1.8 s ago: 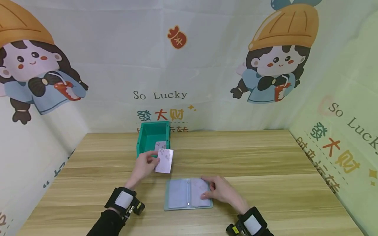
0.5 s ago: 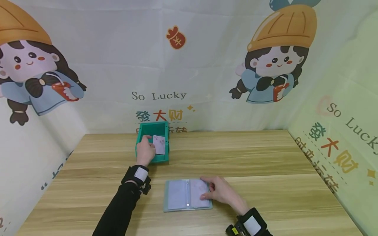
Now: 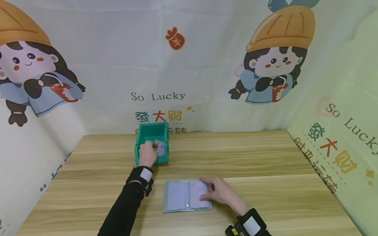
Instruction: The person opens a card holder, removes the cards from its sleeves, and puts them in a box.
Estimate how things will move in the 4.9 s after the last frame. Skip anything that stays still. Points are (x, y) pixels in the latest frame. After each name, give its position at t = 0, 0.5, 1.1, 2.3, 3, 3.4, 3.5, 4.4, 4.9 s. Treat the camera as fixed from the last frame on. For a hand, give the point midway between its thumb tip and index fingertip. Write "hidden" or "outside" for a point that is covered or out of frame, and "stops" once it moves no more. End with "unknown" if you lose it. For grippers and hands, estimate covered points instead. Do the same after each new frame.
left hand: (154, 144) (156, 150) (156, 147) (178, 187) (178, 188) unknown

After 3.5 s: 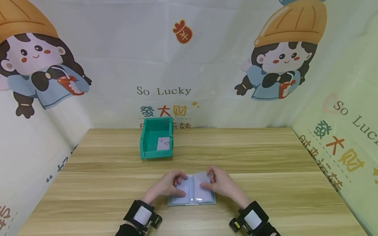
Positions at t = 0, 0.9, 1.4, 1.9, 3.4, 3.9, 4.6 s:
left hand: (182, 182) (179, 171) (177, 173) (185, 177) (189, 179) stops
right hand: (198, 176) (187, 181) (193, 179) (198, 177) stops

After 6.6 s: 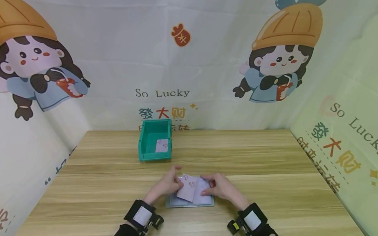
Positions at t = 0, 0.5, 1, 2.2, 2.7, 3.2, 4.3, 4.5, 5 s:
pink patterned card: (187, 187) (182, 183) (172, 164) (159, 141) (161, 142) (163, 143) stops
left hand: (179, 172) (175, 174) (165, 158) (151, 140) (154, 140) (157, 142) (161, 146) (160, 147) (174, 160)

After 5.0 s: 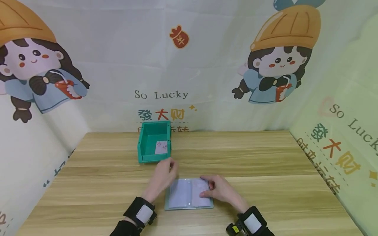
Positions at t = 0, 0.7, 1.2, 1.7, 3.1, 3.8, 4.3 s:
left hand: (173, 161) (185, 184) (185, 184) (184, 183) (179, 179) (181, 178) (185, 182)

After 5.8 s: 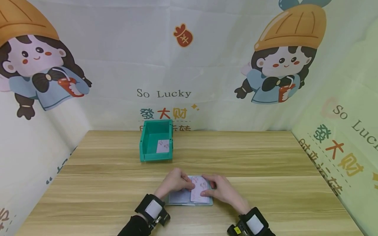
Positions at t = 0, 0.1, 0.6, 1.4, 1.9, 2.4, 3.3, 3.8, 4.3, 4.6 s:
pink patterned card: (198, 189) (198, 189) (197, 189) (197, 189) (195, 189) (192, 188) (182, 182) (174, 170) (169, 157) (166, 150)
left hand: (188, 182) (188, 183) (187, 182) (188, 181) (186, 179) (184, 176) (174, 171) (165, 162) (160, 152) (157, 146)

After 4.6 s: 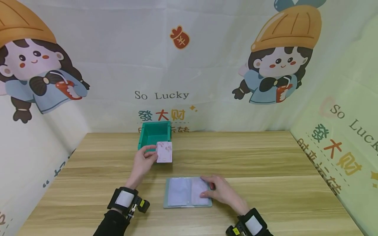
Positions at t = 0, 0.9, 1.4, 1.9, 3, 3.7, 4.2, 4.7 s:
pink patterned card: (164, 152) (160, 141) (161, 145) (163, 147) stops
left hand: (155, 148) (152, 140) (154, 143) (157, 146) (160, 149) (180, 184) (181, 186) (181, 180)

